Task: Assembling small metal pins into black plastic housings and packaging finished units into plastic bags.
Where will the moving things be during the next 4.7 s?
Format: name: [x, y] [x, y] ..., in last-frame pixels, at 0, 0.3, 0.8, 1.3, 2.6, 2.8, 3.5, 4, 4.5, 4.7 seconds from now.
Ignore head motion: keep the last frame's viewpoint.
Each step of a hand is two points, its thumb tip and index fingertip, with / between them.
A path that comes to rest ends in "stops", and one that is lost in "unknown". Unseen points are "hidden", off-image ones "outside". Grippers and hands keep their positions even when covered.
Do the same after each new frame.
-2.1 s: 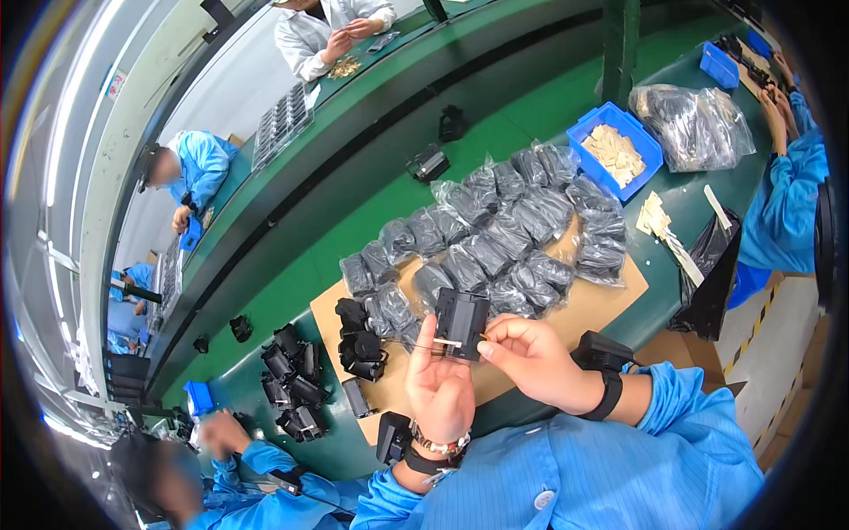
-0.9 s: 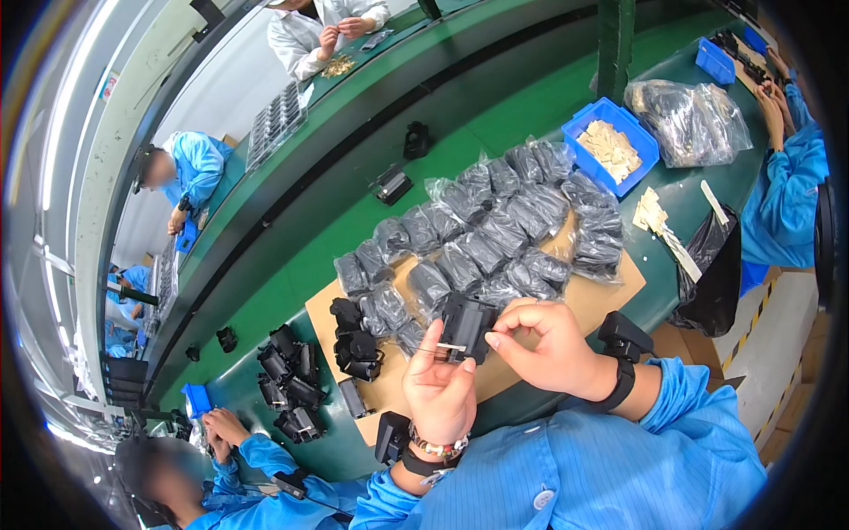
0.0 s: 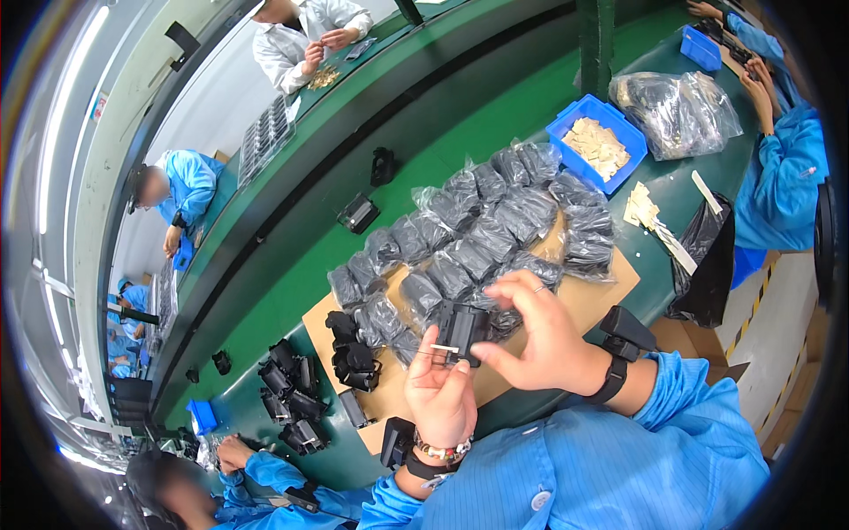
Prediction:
black plastic housing: [460, 334] [469, 337] [463, 334] [476, 338] [504, 345] [505, 346] [294, 278] [298, 307] stops
black adhesive strip with thin wire: hidden hidden hidden hidden hidden hidden hidden hidden [653, 195] [543, 289]
left hand: [466, 365]/[435, 324] [458, 369]/[427, 319] [480, 361]/[438, 321] [499, 362]/[481, 346] [484, 378]/[464, 342] [482, 377]/[465, 350] [281, 291]/[273, 285] [398, 307]/[384, 286] [497, 345]/[498, 326] [533, 308]/[535, 284]
right hand: [487, 337]/[493, 305] [492, 323]/[486, 304] [498, 358]/[487, 336] [522, 354]/[531, 346] [497, 369]/[485, 330] [495, 368]/[488, 339] [650, 219]/[652, 198] [646, 209]/[656, 195] [632, 210]/[643, 198] [556, 295]/[561, 273]

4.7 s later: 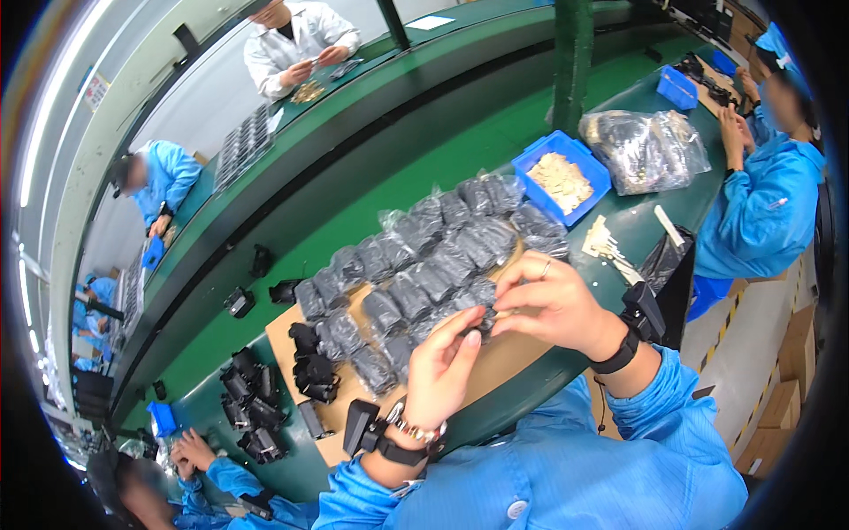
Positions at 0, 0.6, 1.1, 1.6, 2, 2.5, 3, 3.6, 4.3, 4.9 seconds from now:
black plastic housing: [313, 419] [313, 419] [313, 419] [313, 419] [313, 419] [313, 419] [348, 423] [368, 383] [375, 378] [375, 382]
black adhesive strip with thin wire: [487, 321] [450, 345] [457, 349] [381, 386] [401, 400] [404, 398] [379, 428] [393, 388] stops
left hand: [476, 338]/[480, 315] [442, 344]/[443, 340] [443, 349]/[445, 345] [378, 385]/[371, 380] [399, 411]/[391, 424] [338, 442]/[296, 401] [362, 443]/[330, 393] [392, 423]/[352, 373] [391, 407]/[355, 366] [390, 408]/[353, 367]
right hand: [499, 328]/[504, 307] [456, 347]/[447, 338] [463, 341]/[455, 340] [549, 192]/[546, 185] [403, 394]/[405, 405] [413, 398]/[414, 398] [379, 430]/[382, 428] [393, 396]/[397, 399] [397, 396]/[403, 396] [396, 397]/[404, 395]

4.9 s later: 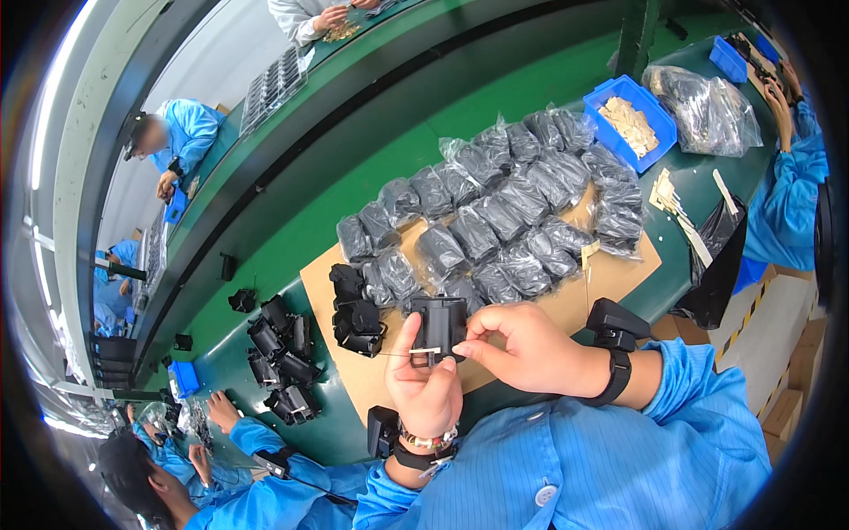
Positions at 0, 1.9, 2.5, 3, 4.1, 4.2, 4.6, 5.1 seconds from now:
black plastic housing: [439, 330] [454, 333] [459, 331] [454, 322] [501, 323] [496, 328] [495, 319] [508, 318]
left hand: [452, 361]/[411, 312] [464, 367]/[425, 315] [461, 364]/[430, 312] [454, 356]/[411, 300] [510, 343]/[503, 316] [507, 346]/[497, 323] [461, 326]/[457, 321] [484, 351]/[462, 316]

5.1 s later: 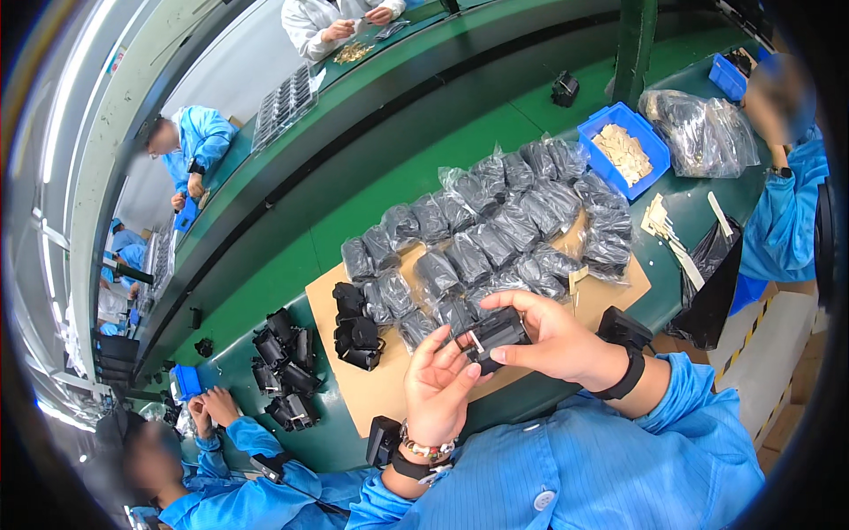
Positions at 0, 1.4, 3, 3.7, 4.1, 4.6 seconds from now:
black plastic housing: [495, 338] [479, 356] [469, 357] [457, 343] [461, 344] [469, 365]
left hand: [473, 368]/[453, 335] [460, 380]/[444, 350] [455, 383]/[436, 351] [452, 376]/[430, 347] [453, 378]/[432, 349] [463, 387]/[446, 353]
right hand: [493, 357]/[480, 308] [473, 376]/[471, 347] [492, 361]/[477, 354] [477, 373]/[470, 361] [475, 367]/[465, 358] [479, 363]/[470, 361]

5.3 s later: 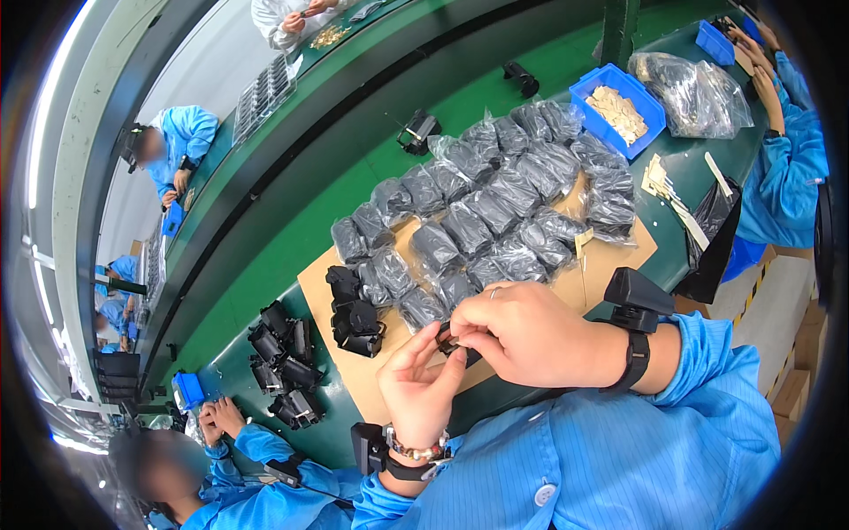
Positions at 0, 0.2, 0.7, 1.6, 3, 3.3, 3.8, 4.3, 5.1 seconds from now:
black plastic housing: [459, 344] [446, 334] [444, 320] [458, 317] [315, 223] [249, 282] stops
black adhesive strip with thin wire: [582, 240] [582, 240] [582, 240] [582, 240] hidden [579, 246] [566, 259] [479, 339] [443, 337]
left hand: [462, 355]/[438, 321] [455, 356]/[429, 329] [440, 366]/[398, 341] [441, 367]/[406, 339] [285, 271]/[263, 258] [268, 242]/[251, 240] [401, 348]/[395, 336] [475, 351]/[471, 335] [440, 348]/[442, 342]
right hand: [469, 340]/[470, 335] [463, 338]/[462, 326] [464, 353]/[456, 301] [465, 351]/[465, 307] [567, 275]/[562, 255] [591, 257]/[589, 241] [579, 267]/[582, 250] [493, 344]/[486, 333] [633, 126]/[629, 119]

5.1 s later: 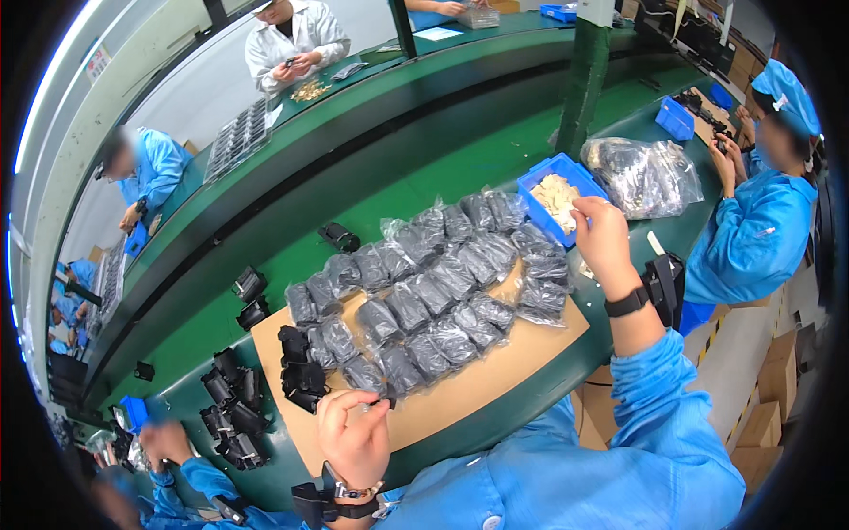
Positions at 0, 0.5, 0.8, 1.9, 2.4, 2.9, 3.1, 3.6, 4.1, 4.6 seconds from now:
black plastic housing: [306, 379] [306, 379] [305, 379] [384, 377] [386, 377] [386, 380] [392, 383] [394, 385] [392, 383] [411, 390]
black adhesive strip with thin wire: [383, 401] [401, 412] [417, 387] [410, 386] [408, 388] [406, 393] hidden hidden hidden hidden
left hand: [381, 410]/[382, 406] [395, 435]/[406, 425] [327, 389]/[299, 373] [402, 417]/[358, 353] [402, 410]/[356, 355] [397, 412]/[355, 356] [404, 418]/[364, 356] [406, 419]/[366, 357] [403, 417]/[366, 358] [398, 414]/[380, 360]
right hand: [576, 213]/[573, 206] [413, 419]/[412, 424] [426, 394]/[424, 391] [413, 402]/[412, 406] [410, 401]/[416, 403] [421, 389]/[427, 383] [420, 391]/[425, 390] [422, 391]/[424, 389] [418, 387]/[421, 388] [413, 383]/[409, 348]

